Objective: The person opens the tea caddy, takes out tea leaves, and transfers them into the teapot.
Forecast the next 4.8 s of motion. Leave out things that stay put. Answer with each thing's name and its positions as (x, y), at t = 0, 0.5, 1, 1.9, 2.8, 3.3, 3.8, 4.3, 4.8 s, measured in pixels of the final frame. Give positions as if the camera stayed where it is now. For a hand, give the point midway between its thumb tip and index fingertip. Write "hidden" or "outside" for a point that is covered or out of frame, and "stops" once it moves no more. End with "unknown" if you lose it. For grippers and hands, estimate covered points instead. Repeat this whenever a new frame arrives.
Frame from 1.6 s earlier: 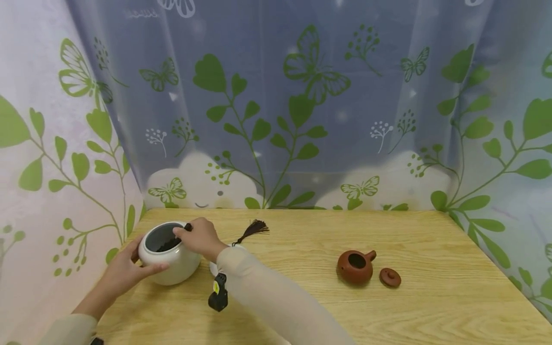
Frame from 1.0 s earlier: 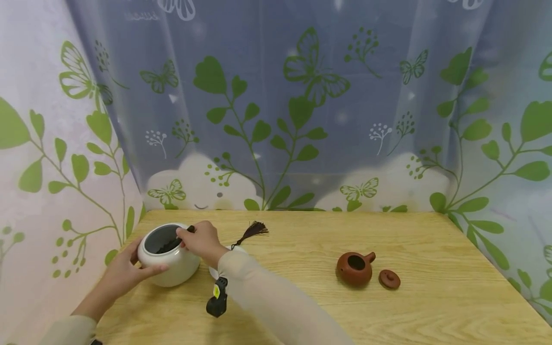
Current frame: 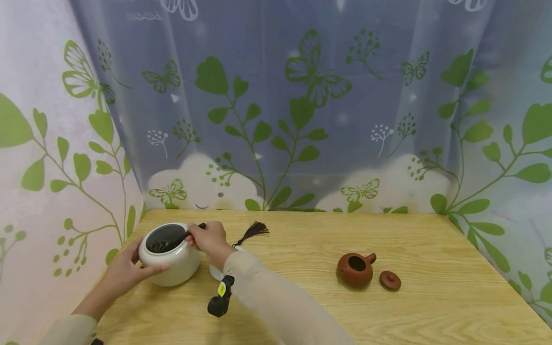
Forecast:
dark wooden tea scoop: (182, 237) (185, 232) (191, 227) (213, 218) (272, 216) (302, 221) (334, 226) (365, 238) (385, 254)
right hand: (193, 226) (199, 220) (205, 217) (231, 208) (285, 208) (315, 212) (344, 218) (373, 229) (391, 243)

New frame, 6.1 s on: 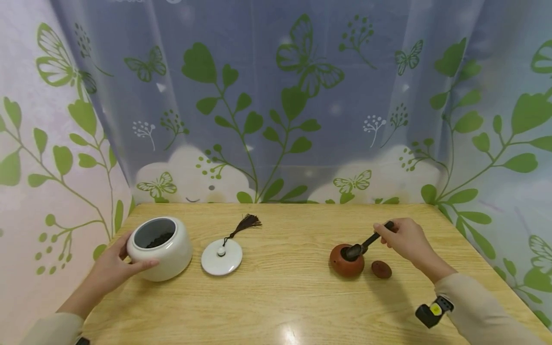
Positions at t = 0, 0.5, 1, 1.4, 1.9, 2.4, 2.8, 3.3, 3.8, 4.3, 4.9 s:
dark wooden tea scoop: (370, 241) (371, 241) (368, 233) (347, 227) (314, 227) (278, 232) (252, 233) (216, 230) (183, 223) (171, 231) (169, 230)
right hand: (372, 230) (373, 230) (372, 219) (353, 215) (321, 215) (287, 219) (263, 218) (230, 217) (195, 213) (176, 219) (169, 234)

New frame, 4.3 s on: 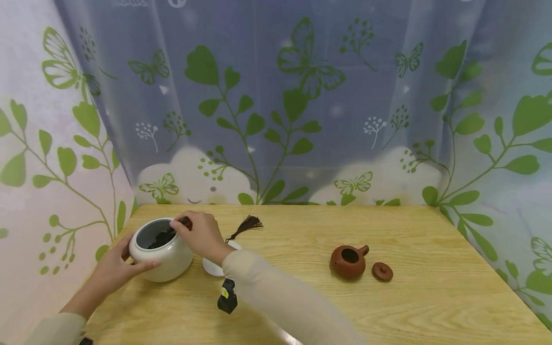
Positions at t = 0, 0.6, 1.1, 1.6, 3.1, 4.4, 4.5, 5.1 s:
dark wooden tea scoop: (172, 232) (171, 230) (178, 226) (168, 234) (168, 237) (183, 227) (185, 225) (200, 217)
right hand: (178, 220) (171, 234) (179, 229) (172, 236) (178, 228) (195, 216) (197, 215) (216, 207)

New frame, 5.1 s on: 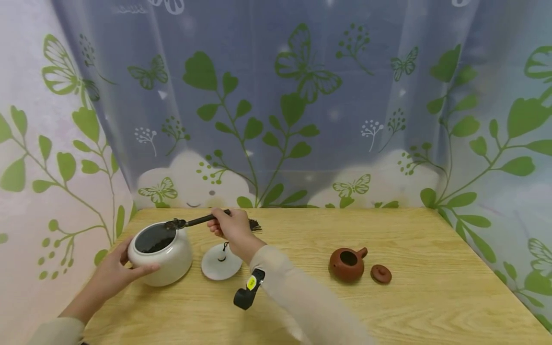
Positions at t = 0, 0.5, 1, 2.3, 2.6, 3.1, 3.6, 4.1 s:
dark wooden tea scoop: (198, 220) (228, 215) (266, 212) (363, 245) (378, 253) (379, 254) (373, 252) (374, 250)
right hand: (215, 210) (243, 206) (278, 204) (371, 236) (384, 243) (383, 242) (374, 240) (377, 238)

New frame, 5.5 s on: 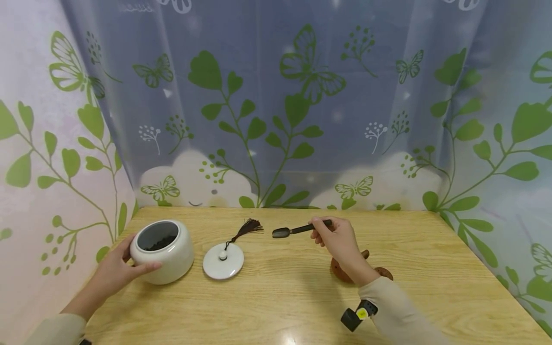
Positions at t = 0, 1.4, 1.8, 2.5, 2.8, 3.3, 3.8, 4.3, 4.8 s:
dark wooden tea scoop: (301, 229) (190, 227) (180, 232) (168, 236) (170, 234) (169, 238) (170, 237) (172, 237) (169, 233)
right hand: (309, 219) (201, 217) (179, 226) (165, 238) (167, 237) (176, 231) (179, 227) (180, 228) (170, 239)

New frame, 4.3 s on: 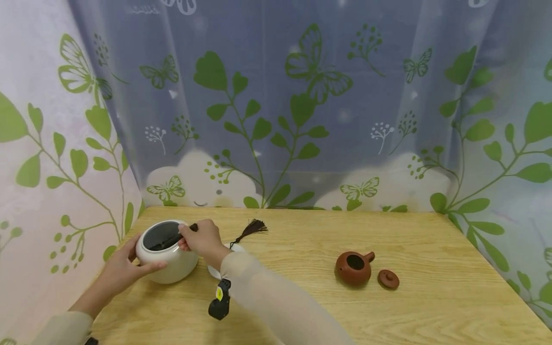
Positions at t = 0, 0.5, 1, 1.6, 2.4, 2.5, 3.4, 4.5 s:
dark wooden tea scoop: (177, 237) (174, 233) (174, 237) (179, 235) (188, 229) (189, 228) (211, 219) (273, 212)
right hand: (184, 228) (175, 239) (182, 230) (188, 226) (200, 218) (202, 218) (226, 208) (286, 203)

